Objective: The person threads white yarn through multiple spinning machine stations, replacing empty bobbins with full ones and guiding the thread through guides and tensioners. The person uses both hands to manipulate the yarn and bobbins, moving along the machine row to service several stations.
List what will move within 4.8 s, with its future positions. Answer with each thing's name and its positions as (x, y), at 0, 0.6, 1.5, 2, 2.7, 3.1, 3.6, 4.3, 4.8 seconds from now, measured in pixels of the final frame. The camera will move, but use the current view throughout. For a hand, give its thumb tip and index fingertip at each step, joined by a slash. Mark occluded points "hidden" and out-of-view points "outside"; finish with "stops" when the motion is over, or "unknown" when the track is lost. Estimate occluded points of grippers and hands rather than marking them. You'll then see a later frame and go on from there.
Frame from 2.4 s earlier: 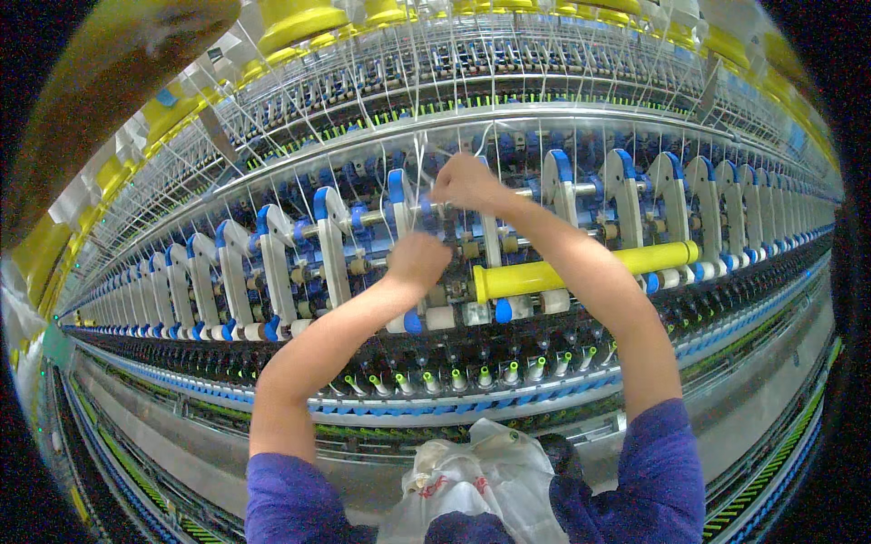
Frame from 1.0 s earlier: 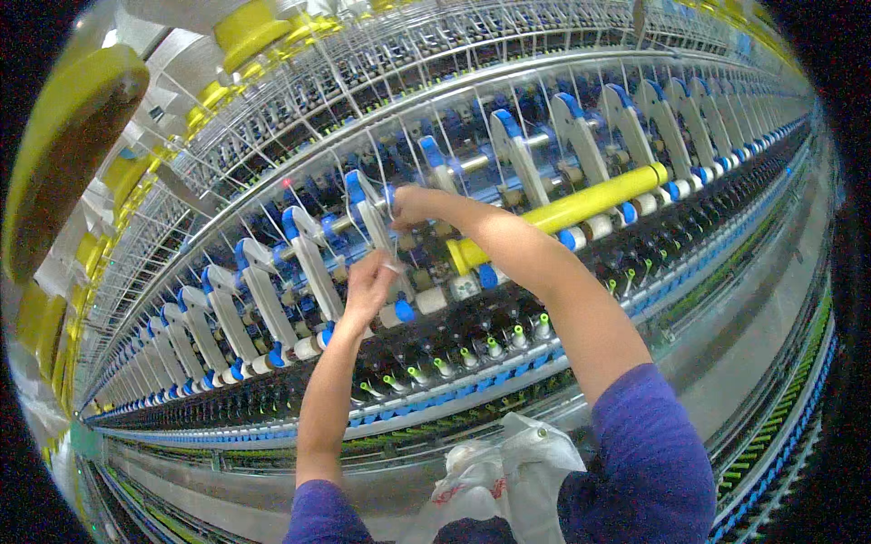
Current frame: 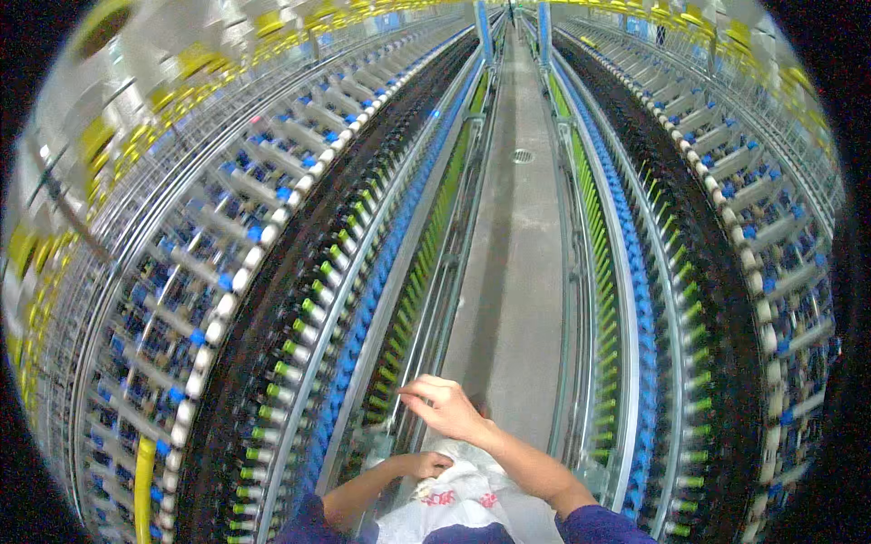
empty yellow bobbin tube: hidden hidden hidden outside (386, 36) (399, 67) stops
full white yarn bobbin: hidden hidden hidden outside outside outside outside (398, 34) outside
left hand: (448, 465)/(450, 464) (523, 190)/(518, 191) (461, 95)/(460, 97) (368, 25)/(358, 28) (380, 42)/(369, 41) (402, 75)/(389, 71) (467, 7)/(468, 2) (458, 28)/(458, 30) (411, 27)/(411, 31)
right hand: (406, 399)/(403, 392) (566, 210)/(566, 213) (514, 104)/(515, 108) (471, 86)/(472, 89) (450, 72)/(450, 76) outside (450, 30)/(442, 25) (417, 65)/(412, 60) (365, 15)/(362, 12)

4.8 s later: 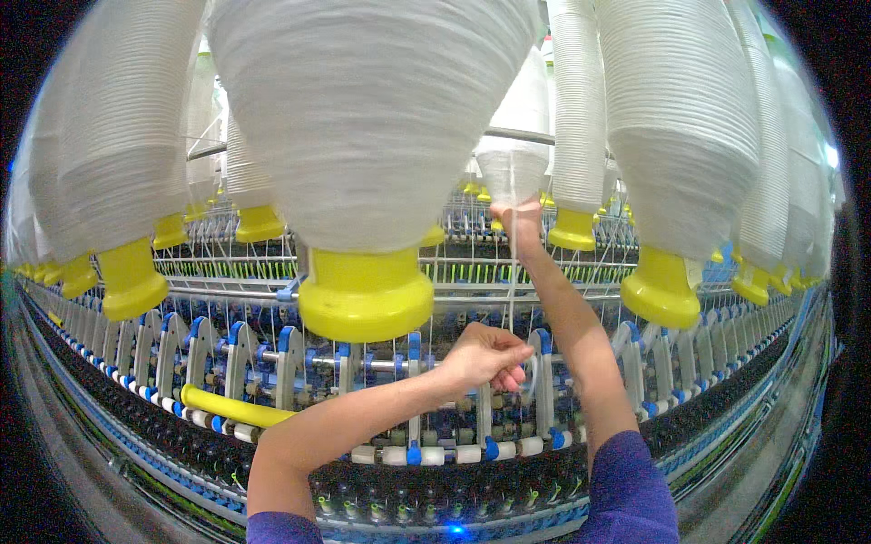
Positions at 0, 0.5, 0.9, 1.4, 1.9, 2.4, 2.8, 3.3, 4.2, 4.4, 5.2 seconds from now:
full white yarn bobbin: (514, 129) (535, 185) (535, 185) (535, 185) (535, 185) hidden hidden hidden hidden hidden hidden
left hand: (529, 347)/(527, 357) (482, 109)/(491, 109) (472, 345)/(470, 310) (461, 321)/(456, 317) (478, 347)/(478, 354) (462, 365)/(453, 371) (459, 387)/(448, 388) (448, 384)/(436, 382) outside outside unknown
right hand: (490, 210)/(510, 197) (476, 238)/(487, 224) (465, 253)/(475, 251) (453, 285)/(472, 287) (482, 349)/(482, 340) (525, 408)/(506, 424) (546, 441)/(525, 457) (595, 480)/(575, 493) (735, 531)/(727, 534) unknown

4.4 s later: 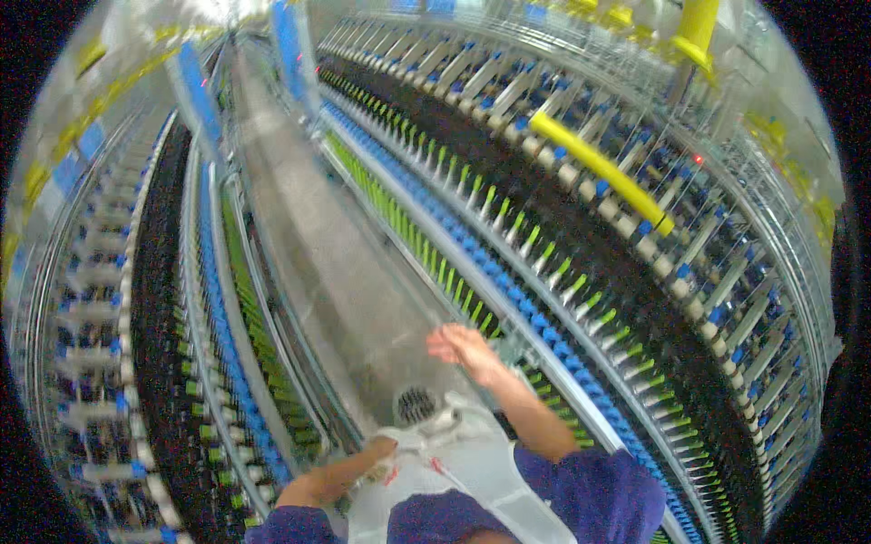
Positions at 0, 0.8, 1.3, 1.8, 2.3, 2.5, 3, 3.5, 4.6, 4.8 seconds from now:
yellow bobbin tube with yarn remnant: (697, 27) (697, 27) outside (545, 89) (606, 149) (598, 150) (572, 103) (479, 71) (485, 67) (485, 67)
left hand: (412, 442)/(411, 438) (598, 71)/(604, 64) (546, 16)/(566, 4) (549, 66)/(525, 33) (633, 190)/(649, 179) (605, 209)/(646, 177) (576, 135)/(613, 117) (489, 105)/(501, 81) outside outside
right hand: (447, 330)/(436, 335) (539, 24)/(552, 11) outside (514, 174)/(544, 167) (466, 240)/(482, 232) (476, 246)/(490, 239) (637, 3)/(643, 5) (527, 9)/(547, 2) outside outside

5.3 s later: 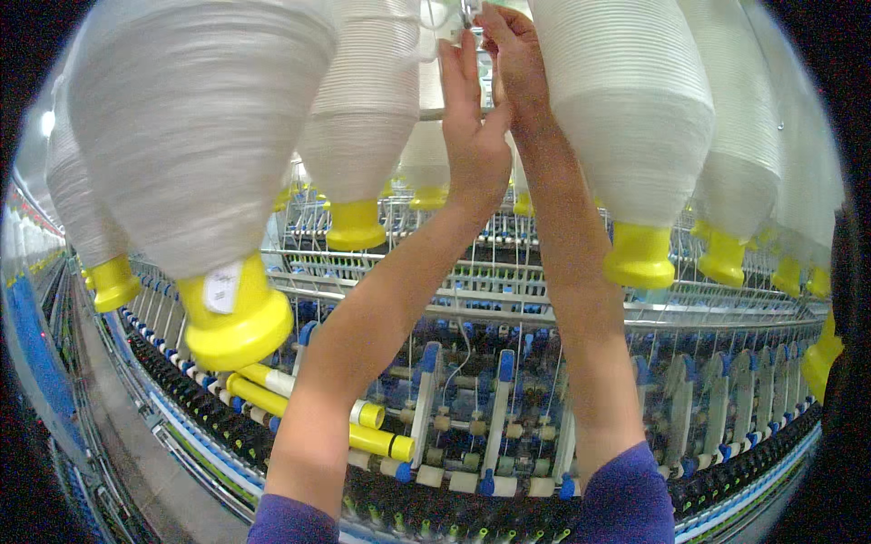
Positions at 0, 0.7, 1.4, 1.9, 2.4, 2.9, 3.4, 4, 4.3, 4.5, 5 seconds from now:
full white yarn bobbin: (201, 150) (201, 150) (201, 150) (201, 150) (201, 150) (201, 150) (201, 150) (201, 150) (149, 222) (190, 205) (190, 205)
left hand: (500, 80)/(427, 25) (492, 64)/(447, 9) (483, 238)/(479, 222) (501, 330)/(504, 330) (488, 333)/(497, 337) (493, 361)/(491, 369) (489, 379)/(485, 386) (475, 393)/(474, 389) (376, 433)/(388, 413) (455, 498)/(455, 490) (372, 433)/(436, 449)
right hand: (483, 10)/(474, 9) (470, 18)/(472, 15) (469, 199)/(485, 211) (494, 303)/(510, 304) (497, 394)/(497, 396) (516, 384)/(514, 400) (509, 405)/(506, 414) (377, 398)/(376, 353) (120, 375)/(196, 356) (374, 485)/(414, 392) (514, 519)/(502, 521)

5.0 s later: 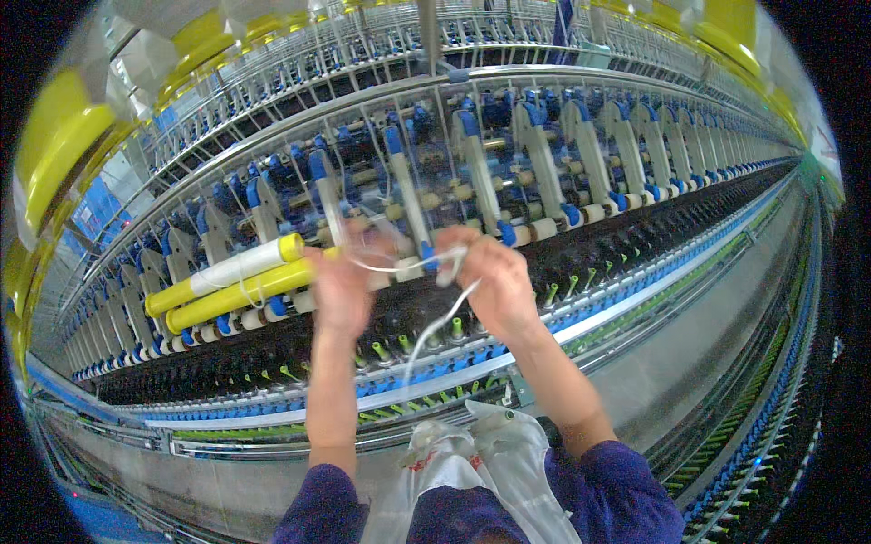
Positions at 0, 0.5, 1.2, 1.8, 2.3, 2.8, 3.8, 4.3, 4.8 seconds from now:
yellow bobbin tube: outside outside hidden (771, 52) (757, 56) (706, 161) (785, 267) (690, 208) (649, 183)
wad of white yarn: hidden hidden hidden hidden hidden (762, 145) (818, 258) (804, 256) (749, 299)
left hand: (296, 251)/(364, 241) (556, 257)/(554, 290) (591, 300)/(585, 295) outside (477, 53)/(467, 49) (652, 274)/(645, 259) (719, 341)/(724, 320) (654, 205)/(661, 192) (724, 336)/(725, 331)
right hand: (468, 262)/(459, 272) (620, 303)/(592, 298) unknown

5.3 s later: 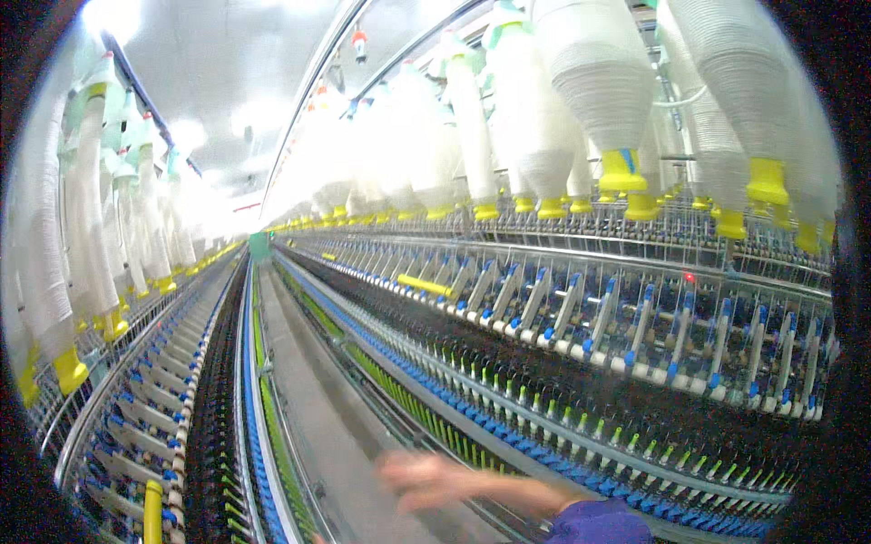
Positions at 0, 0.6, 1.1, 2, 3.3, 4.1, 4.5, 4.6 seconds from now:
full white yarn bobbin: (599, 79) (577, 100) (289, 254) hidden hidden hidden hidden hidden
left hand: (336, 496)/(337, 494) (369, 521)/(367, 524) (361, 430)/(240, 363) unknown
right hand: (416, 486)/(402, 466) (557, 193)/(574, 169) (338, 432)/(327, 396) unknown

